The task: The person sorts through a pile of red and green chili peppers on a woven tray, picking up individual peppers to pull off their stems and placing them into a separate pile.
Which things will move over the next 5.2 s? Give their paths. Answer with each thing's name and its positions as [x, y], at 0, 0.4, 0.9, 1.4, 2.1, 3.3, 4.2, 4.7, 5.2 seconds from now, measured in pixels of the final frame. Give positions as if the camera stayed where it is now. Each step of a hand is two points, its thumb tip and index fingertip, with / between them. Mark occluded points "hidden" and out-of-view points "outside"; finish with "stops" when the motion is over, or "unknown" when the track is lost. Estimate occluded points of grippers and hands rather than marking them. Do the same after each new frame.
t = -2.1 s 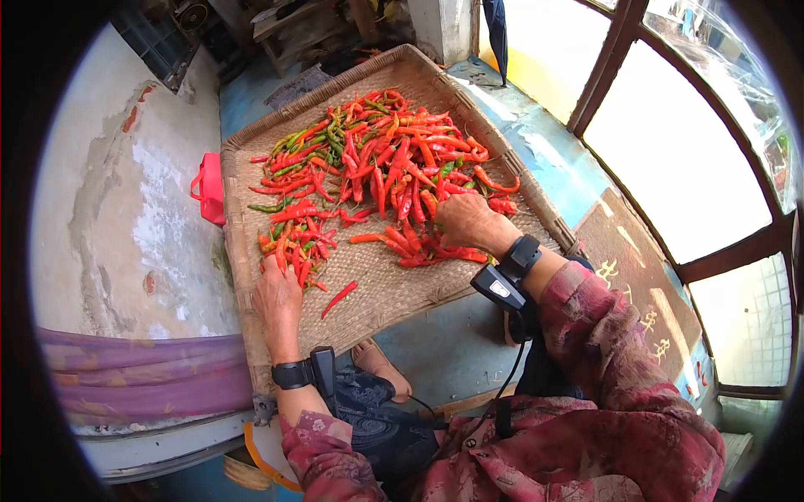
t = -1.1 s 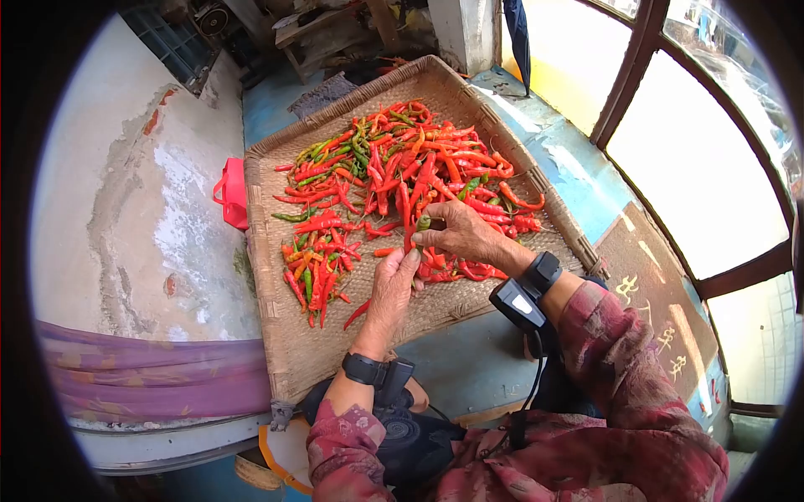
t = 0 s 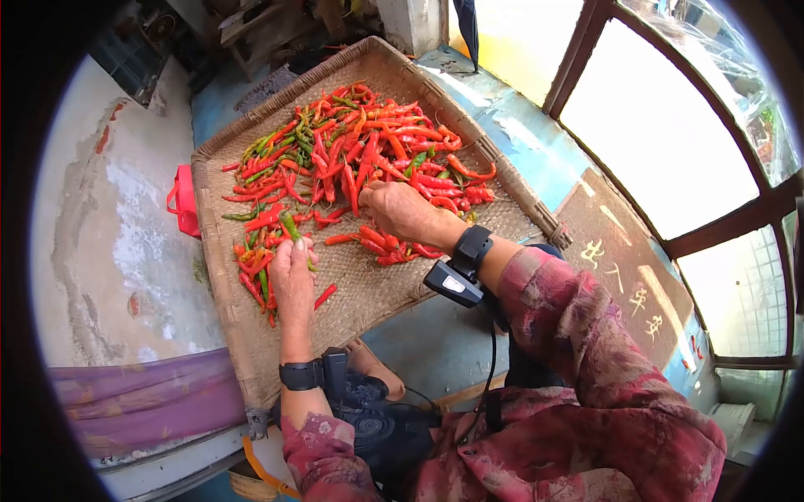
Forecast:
light green chili pepper: [291, 230] [245, 254] hidden hidden hidden hidden hidden hidden hidden
red chili pepper: hidden hidden [343, 177] [355, 187] [289, 243] hidden hidden hidden hidden
long curved orange chili pepper: [470, 173] [470, 173] [470, 173] [470, 173] [470, 173] [470, 173] hidden hidden [360, 218]
left hand: [301, 241]/[312, 247] [251, 264]/[256, 269] [281, 255]/[272, 246] [288, 239]/[297, 235] [281, 249]/[274, 234] [247, 254]/[256, 249] [253, 277]/[245, 273] [305, 258]/[300, 253] [364, 235]/[346, 210]
right hand: [369, 218]/[365, 212] [379, 223]/[379, 219] [351, 188]/[360, 189] [359, 180]/[360, 172] [371, 236]/[371, 218] [376, 162]/[376, 164] [444, 159]/[438, 138] [429, 160]/[435, 158] [393, 184]/[401, 193]

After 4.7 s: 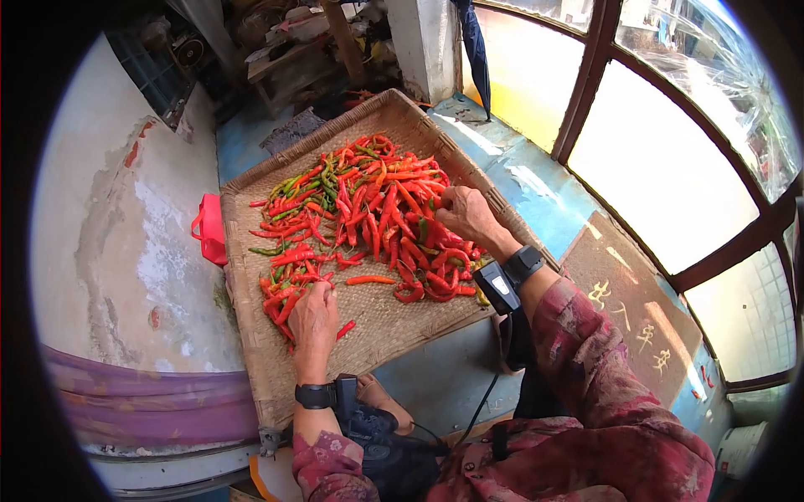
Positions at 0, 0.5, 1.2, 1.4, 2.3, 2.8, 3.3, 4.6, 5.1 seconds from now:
long curved orange chili pepper: hidden [382, 262] [288, 274] [280, 307] stops
plump orange-red chili pepper: hidden hidden [410, 237] [407, 252] [382, 267] [295, 277] [281, 279] stops
bright green chili pepper: [432, 212] [432, 212] [432, 212] [432, 212] [432, 212] [395, 280] [374, 267] [269, 302] [269, 302]
dark green chili pepper: hidden hidden hidden hidden hidden hidden hidden [396, 236] [397, 277]
left hand: [329, 295]/[324, 289] [384, 277]/[369, 254] [286, 276]/[295, 271] [305, 279]/[315, 274] [309, 281]/[314, 271] [283, 276]/[289, 271] [351, 280]/[349, 271] [369, 273]/[365, 261] [394, 278]/[395, 269]
right hand: [443, 211]/[448, 210] [411, 234]/[418, 242] [407, 237]/[413, 241] [401, 236]/[407, 241] [381, 245]/[380, 254] [406, 265]/[405, 257] [395, 261]/[396, 260] [411, 236]/[422, 230] [396, 254]/[400, 255]

